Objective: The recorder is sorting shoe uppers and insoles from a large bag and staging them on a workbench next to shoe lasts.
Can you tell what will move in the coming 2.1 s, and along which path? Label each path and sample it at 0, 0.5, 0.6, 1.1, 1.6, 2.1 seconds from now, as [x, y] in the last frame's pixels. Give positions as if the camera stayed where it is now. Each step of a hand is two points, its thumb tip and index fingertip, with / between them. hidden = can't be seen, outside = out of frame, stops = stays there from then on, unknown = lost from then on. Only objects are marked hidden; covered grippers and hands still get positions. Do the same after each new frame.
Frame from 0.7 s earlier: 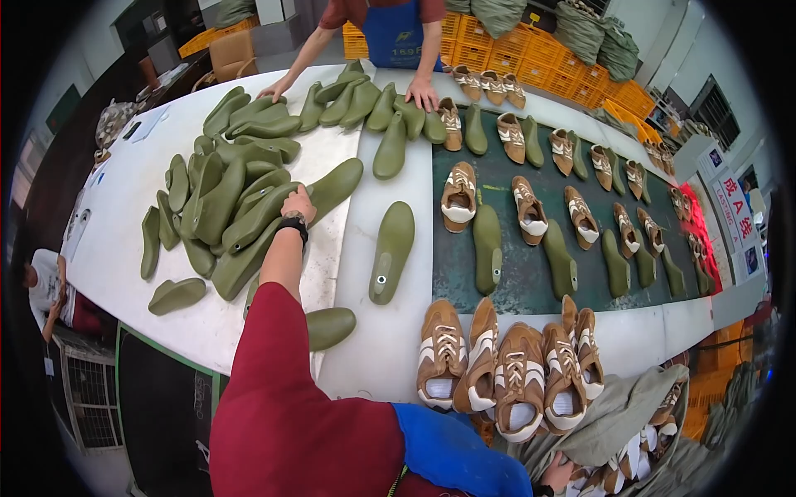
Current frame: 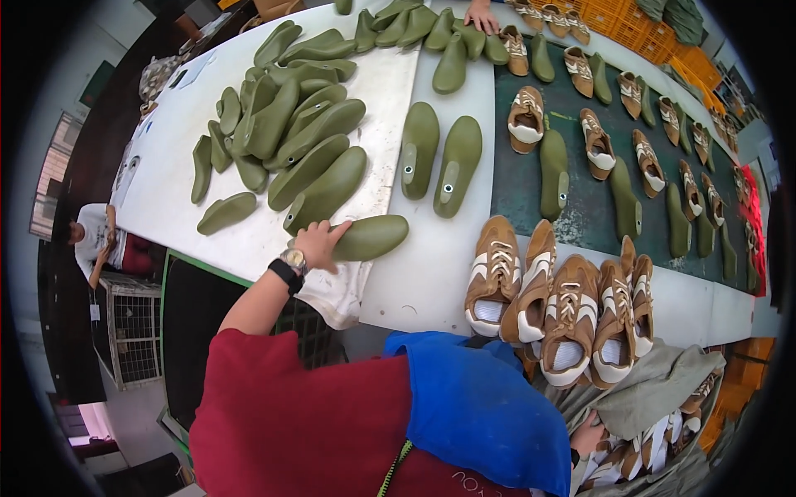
green plastic shoe last: [363, 239] [367, 194] [376, 174] [398, 157] stops
green plastic shoe last: [327, 189] [327, 189] [327, 189] [328, 183] [374, 204] [385, 206]
left hand: [338, 263]/[347, 218] [359, 205]/[338, 208] [376, 178]/[355, 175] [346, 191]/[331, 156] [373, 229]/[356, 236] [330, 232]/[318, 211]

